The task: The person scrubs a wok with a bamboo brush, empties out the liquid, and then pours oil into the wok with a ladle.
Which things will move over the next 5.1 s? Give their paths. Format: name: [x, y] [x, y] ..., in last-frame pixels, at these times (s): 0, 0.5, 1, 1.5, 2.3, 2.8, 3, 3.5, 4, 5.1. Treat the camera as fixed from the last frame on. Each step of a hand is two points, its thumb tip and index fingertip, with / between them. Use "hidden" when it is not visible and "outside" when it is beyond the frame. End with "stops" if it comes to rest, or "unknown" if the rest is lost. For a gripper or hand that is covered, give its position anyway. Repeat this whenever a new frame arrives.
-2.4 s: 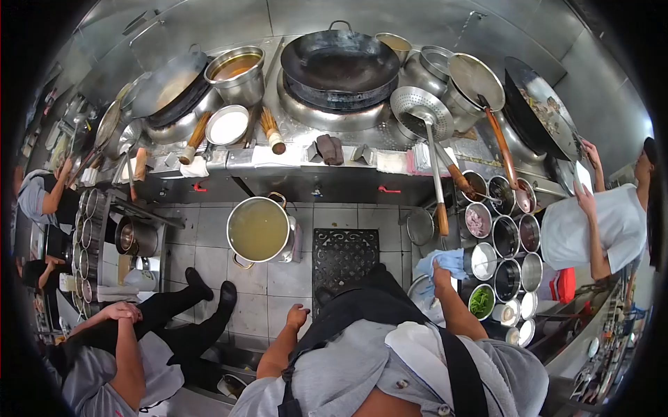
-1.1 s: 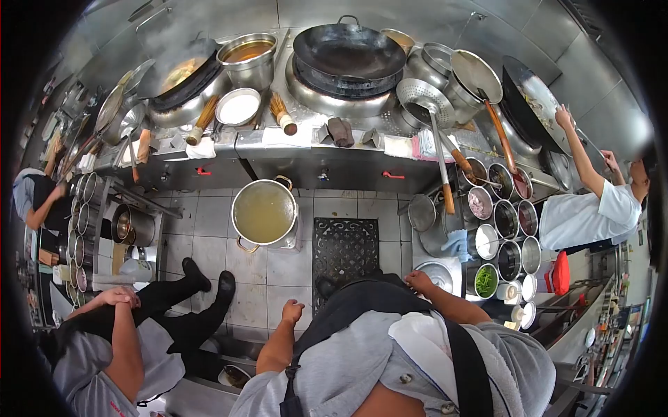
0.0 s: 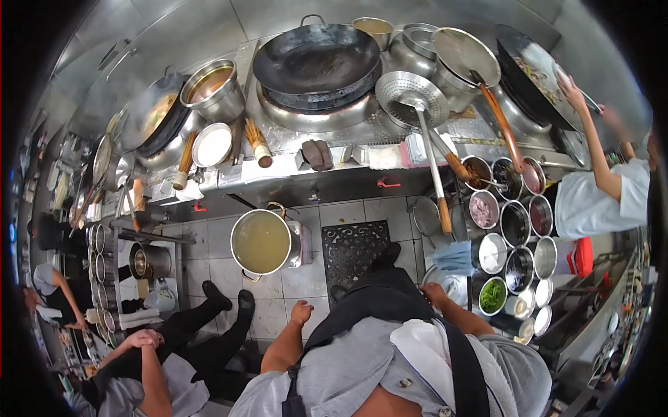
long steel ladle with wooden grip: [430, 154] [428, 146] [478, 84] [524, 134] [457, 88] [447, 119] [440, 125] [437, 136] [435, 135] [442, 131]
perforated steel skimmer: [412, 102] [412, 102] [414, 102] [407, 76] [377, 41] [416, 96] [415, 103] stops
left hand: [316, 307]/[310, 297] [350, 234]/[344, 228] [451, 146]/[459, 156] [388, 143]/[379, 125] [386, 121]/[375, 103] [438, 131]/[437, 135] [442, 145]/[437, 154] [272, 156]/[255, 146] [330, 86]/[325, 80] [502, 131]/[498, 137]
right hand: [417, 292]/[418, 294] [443, 198]/[431, 204] [482, 168]/[476, 153] [475, 197]/[483, 190] [455, 167]/[459, 157] [457, 183]/[462, 168] [454, 190]/[463, 174] [445, 197]/[452, 181] [448, 199]/[457, 181] [452, 204]/[461, 187]

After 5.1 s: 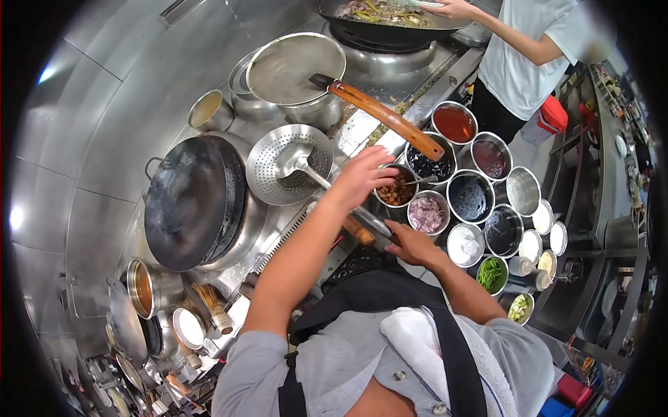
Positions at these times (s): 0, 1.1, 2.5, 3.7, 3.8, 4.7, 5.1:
long steel ladle with wooden grip: [328, 186] [349, 109] [167, 230] [167, 104] [178, 66] [221, 29] [205, 24]
mesh strainer with wooden handle: [296, 70] [140, 123] [181, 213] [189, 210] [189, 213] [191, 212] [189, 219]
left hand: [381, 150]/[385, 149] [169, 246]/[165, 230] [202, 300]/[198, 288] [215, 302]/[208, 285] [217, 305]/[210, 289] [219, 306]/[216, 294] [223, 314]/[216, 297]
right hand: [390, 249]/[388, 221] [381, 164]/[384, 143] [192, 240]/[195, 238] [196, 140]/[198, 118] [197, 88]/[201, 74] [254, 80]/[259, 54] [228, 42]/[228, 29]

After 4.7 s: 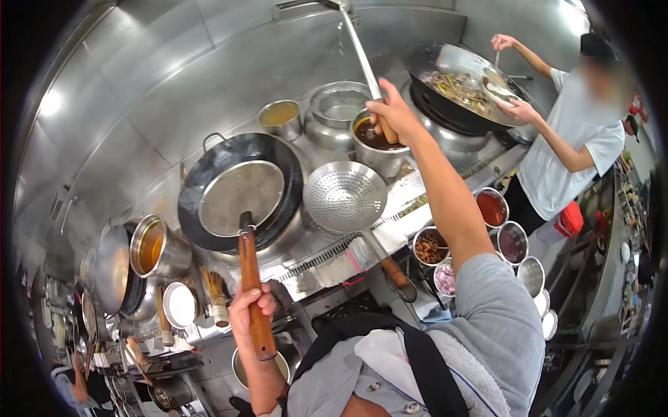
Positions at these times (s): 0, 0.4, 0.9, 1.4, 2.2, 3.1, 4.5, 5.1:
long steel ladle with wooden grip: [360, 57] [333, 41] [359, 108] [400, 161] [337, 151] [382, 152] [277, 180] [334, 169]
left hand: [258, 294]/[256, 283] [261, 303]/[256, 285] [256, 295]/[253, 279] [253, 291]/[253, 279] [258, 279]/[255, 267] [255, 285]/[254, 270] [259, 277]/[256, 262] [252, 281]/[251, 268]
right hand: [371, 115]/[377, 94] [346, 68]/[348, 56] [385, 180]/[384, 162] [415, 185]/[413, 190] [366, 163]/[349, 167] [410, 213]/[409, 186] [299, 181]/[295, 185] [368, 230]/[364, 199]

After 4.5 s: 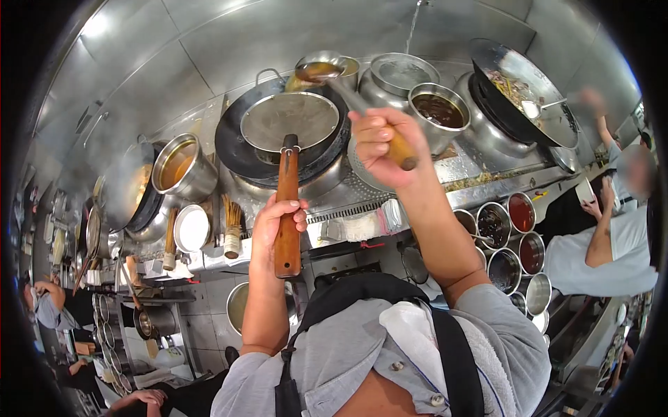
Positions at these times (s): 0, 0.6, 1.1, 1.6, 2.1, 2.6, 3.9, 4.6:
long steel ladle with wooden grip: [352, 102] [396, 120] [462, 136] [458, 121] [331, 103] [378, 111] [392, 94] [394, 119]
mesh strainer with wooden handle: [290, 123] [295, 126] [306, 124] [294, 126] [277, 125] [274, 125] [284, 123] [277, 126]
left hand: [296, 203]/[295, 188] [287, 206]/[288, 195] [289, 202]/[294, 191] [292, 204]/[293, 194] [296, 206]/[291, 193] [285, 206]/[283, 194] [295, 207]/[292, 194] [282, 214]/[283, 196]
right hand: [373, 110]/[369, 112] [415, 186]/[416, 157] [469, 147]/[466, 152] [466, 130]/[471, 138] [355, 113]/[340, 118] [404, 179]/[403, 149] [421, 111]/[413, 111] [422, 186]/[422, 154]

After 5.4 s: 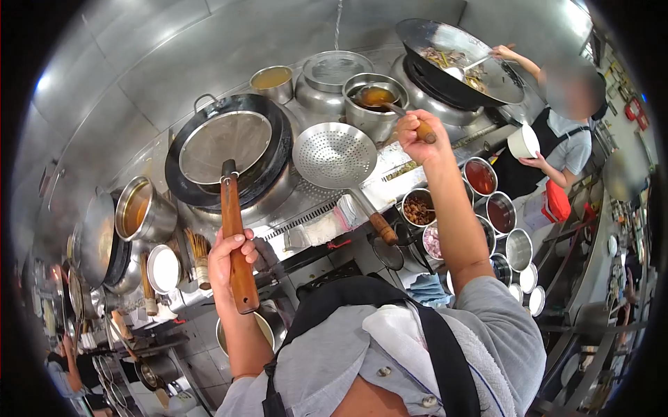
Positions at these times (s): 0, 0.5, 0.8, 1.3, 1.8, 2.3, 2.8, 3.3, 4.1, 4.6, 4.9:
long steel ladle with wooden grip: [397, 109] [304, 100] [248, 138] [372, 105] [386, 112] [366, 94] [244, 129] [354, 99] [398, 109] [321, 86] [244, 130]
mesh strainer with wooden handle: [225, 149] [217, 152] [208, 153] [211, 149] [221, 147] [217, 152] [199, 155] [211, 149] [230, 142] [227, 144] [201, 150]
right hand: [409, 111]/[416, 116] [326, 106]/[328, 111] [268, 173]/[267, 163] [399, 158]/[400, 126] [404, 113]/[409, 118] [388, 104]/[389, 109] [268, 157]/[267, 141] [397, 158]/[389, 126] [412, 111]/[417, 116] [355, 98]/[355, 102] [271, 157]/[263, 145]

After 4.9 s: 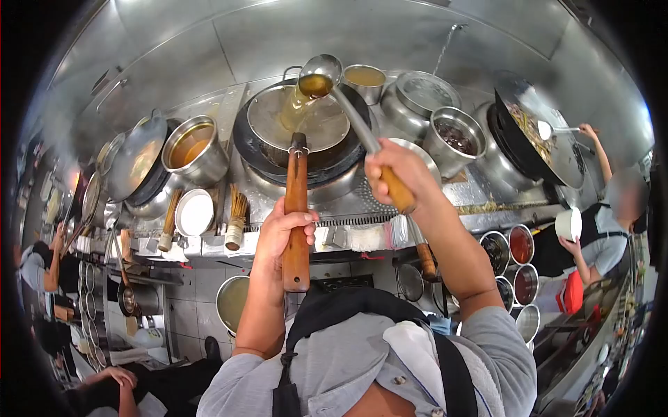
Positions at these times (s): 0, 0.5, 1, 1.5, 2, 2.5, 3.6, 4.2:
long steel ladle with wooden grip: [353, 120] [429, 130] [480, 159] [490, 161] [423, 115] [356, 129] [477, 159] [442, 114]
mesh strainer with wooden handle: [299, 119] [300, 120] [328, 123] [328, 125] [318, 117] [290, 115] [312, 127] [307, 124]
left hand: [309, 215]/[303, 198] [300, 211]/[298, 194] [304, 215]/[306, 201] [304, 223]/[304, 206] [313, 209]/[308, 195] [301, 212]/[296, 196] [302, 227]/[301, 207] [311, 214]/[305, 201]
right hand: [372, 157]/[363, 142] [451, 201]/[453, 169] [484, 174]/[484, 176] [497, 169]/[499, 176] [445, 133]/[443, 136] [394, 195]/[388, 162] [493, 165]/[496, 172] [476, 139]/[476, 147]

